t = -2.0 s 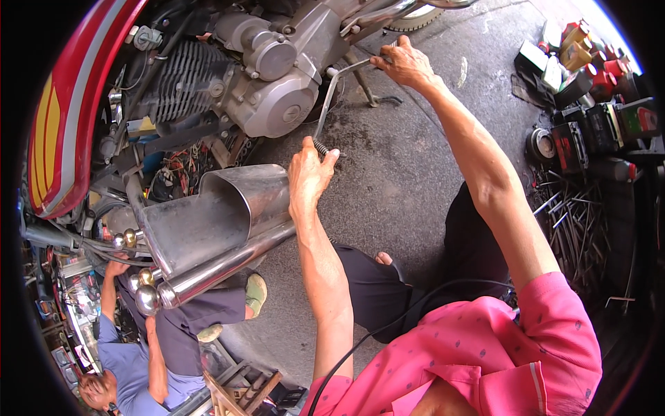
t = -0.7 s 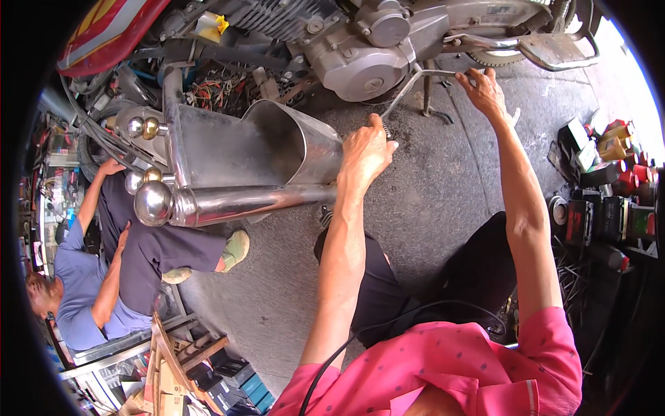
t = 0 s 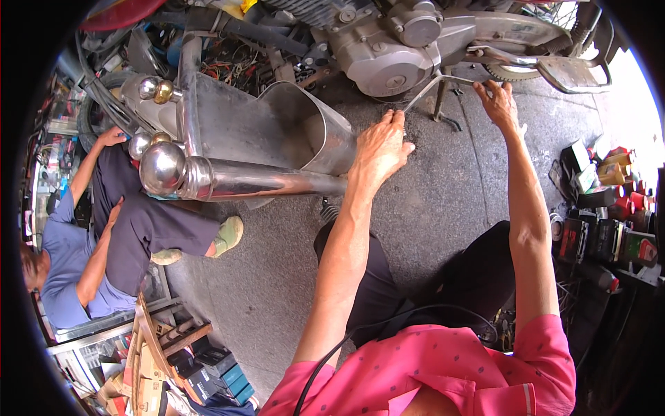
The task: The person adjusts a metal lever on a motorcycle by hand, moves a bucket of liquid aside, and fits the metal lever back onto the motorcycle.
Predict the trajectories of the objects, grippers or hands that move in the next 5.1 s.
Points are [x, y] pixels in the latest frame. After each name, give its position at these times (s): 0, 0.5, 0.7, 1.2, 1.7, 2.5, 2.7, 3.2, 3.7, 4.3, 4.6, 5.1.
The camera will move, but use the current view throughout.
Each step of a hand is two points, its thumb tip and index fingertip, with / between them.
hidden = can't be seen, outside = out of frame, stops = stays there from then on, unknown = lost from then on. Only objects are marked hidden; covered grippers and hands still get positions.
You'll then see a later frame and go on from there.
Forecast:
left hand: [410, 147]/[397, 113] [411, 145]/[398, 113] [412, 147]/[399, 115] [413, 149]/[400, 117] [413, 149]/[401, 116] [413, 149]/[400, 117] [412, 149]/[399, 117] [414, 149]/[401, 117] [413, 148]/[400, 117] [415, 148]/[401, 118] [415, 149]/[406, 125] [417, 152]/[408, 141]

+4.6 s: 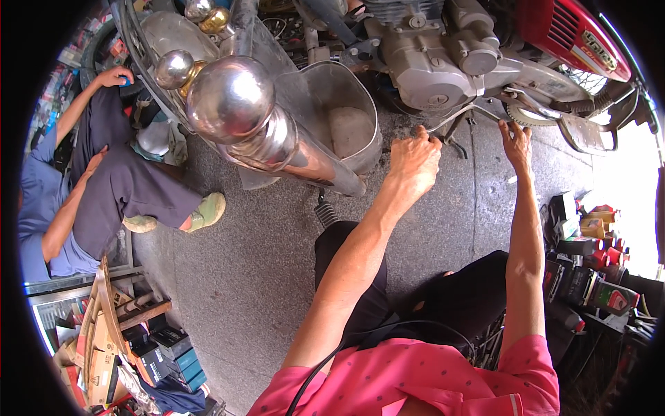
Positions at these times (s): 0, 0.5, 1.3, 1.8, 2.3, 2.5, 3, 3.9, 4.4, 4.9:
left hand: [434, 167]/[430, 142] [435, 171]/[428, 158] [438, 158]/[427, 116] [425, 154]/[420, 142] [431, 154]/[431, 131] [429, 154]/[428, 144] stops

